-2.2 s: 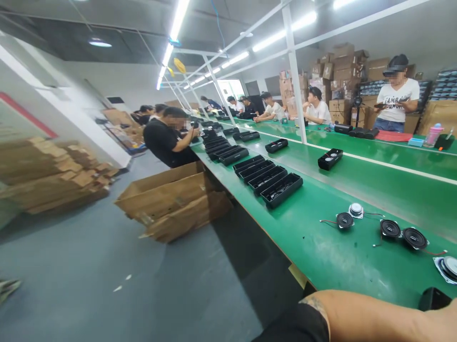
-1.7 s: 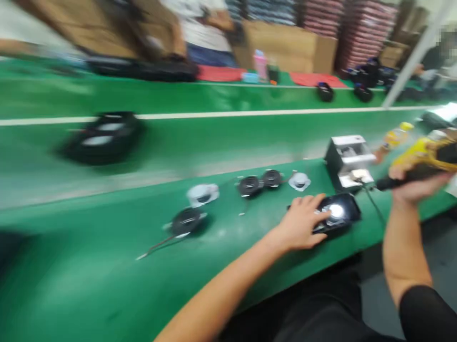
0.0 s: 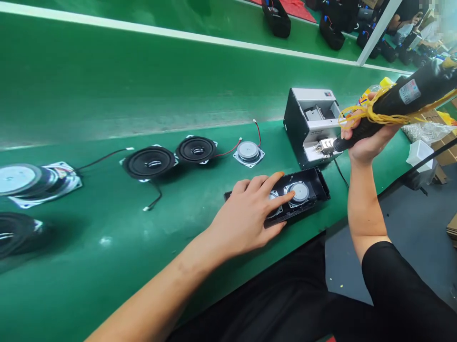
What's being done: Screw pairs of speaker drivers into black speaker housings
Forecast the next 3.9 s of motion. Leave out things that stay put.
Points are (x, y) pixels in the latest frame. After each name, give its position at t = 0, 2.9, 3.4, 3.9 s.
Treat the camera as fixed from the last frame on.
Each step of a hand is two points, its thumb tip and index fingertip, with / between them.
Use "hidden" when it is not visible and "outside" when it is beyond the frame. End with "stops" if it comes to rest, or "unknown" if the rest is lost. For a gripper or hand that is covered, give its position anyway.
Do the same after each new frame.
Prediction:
left hand: (280, 219)/(291, 196) (289, 223)/(299, 193) (288, 224)/(299, 194) (280, 232)/(289, 215)

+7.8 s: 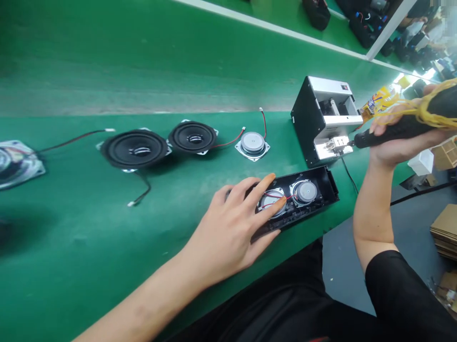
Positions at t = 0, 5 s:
black speaker housing: (284, 201) outside

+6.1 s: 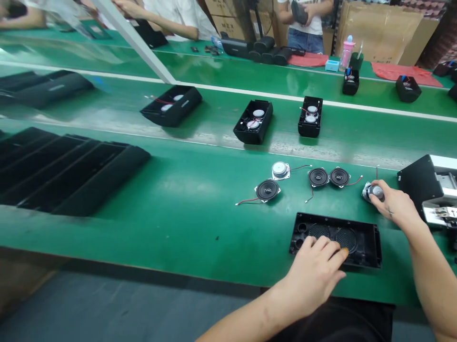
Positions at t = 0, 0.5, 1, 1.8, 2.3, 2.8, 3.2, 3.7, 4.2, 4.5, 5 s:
speaker driver with red wire: (373, 193) (392, 205) (376, 240) (356, 243) (346, 247) (346, 245) (348, 245) (349, 246) (346, 245) stops
speaker driver with red wire: (267, 191) (270, 188) (245, 222) (321, 234) stops
left hand: (339, 268)/(344, 255) (271, 194)/(272, 176) (253, 222)/(244, 208) (319, 241)/(324, 228) (316, 242)/(320, 231) (312, 241)/(323, 230) (317, 242)/(322, 233) stops
right hand: (372, 196)/(371, 188) (402, 214)/(406, 205) (380, 246)/(372, 225) (362, 247)/(358, 232) (357, 249)/(349, 239) (353, 248)/(347, 231) (354, 246)/(349, 235) (355, 245)/(349, 233) (355, 242)/(348, 233) stops

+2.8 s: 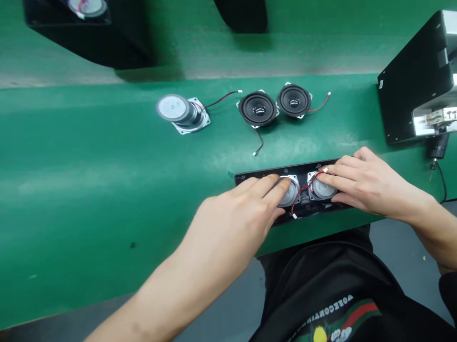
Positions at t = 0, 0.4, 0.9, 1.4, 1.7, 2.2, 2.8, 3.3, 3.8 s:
black electric screwdriver with yellow cord: (437, 147) (437, 147) (437, 147) (437, 147) (437, 147) (437, 147) (437, 147) outside hidden
black speaker housing: (296, 191) (296, 191) (296, 191) (296, 191) (296, 191) (296, 191) (298, 188) (289, 183) (327, 172)
speaker driver with red wire: (322, 185) (324, 186) (325, 186) (322, 186) (321, 186) (320, 185) (311, 185) (299, 180) (328, 172)
speaker driver with red wire: (287, 191) (289, 191) (289, 192) (288, 191) (288, 191) (288, 191) (295, 185) (291, 181) (331, 170)
left hand: (277, 203)/(289, 184) (280, 205)/(289, 188) (281, 203)/(287, 188) (282, 204)/(288, 189) (280, 204)/(287, 189) (281, 206)/(288, 189) (314, 218)/(325, 197) (298, 194)/(314, 179) (336, 185)/(351, 171)
right hand: (329, 194)/(319, 178) (330, 194)/(322, 182) (331, 192)/(322, 181) (331, 189)/(320, 181) (332, 189)/(320, 182) (329, 191)/(318, 182) (429, 132)/(438, 136) outside outside

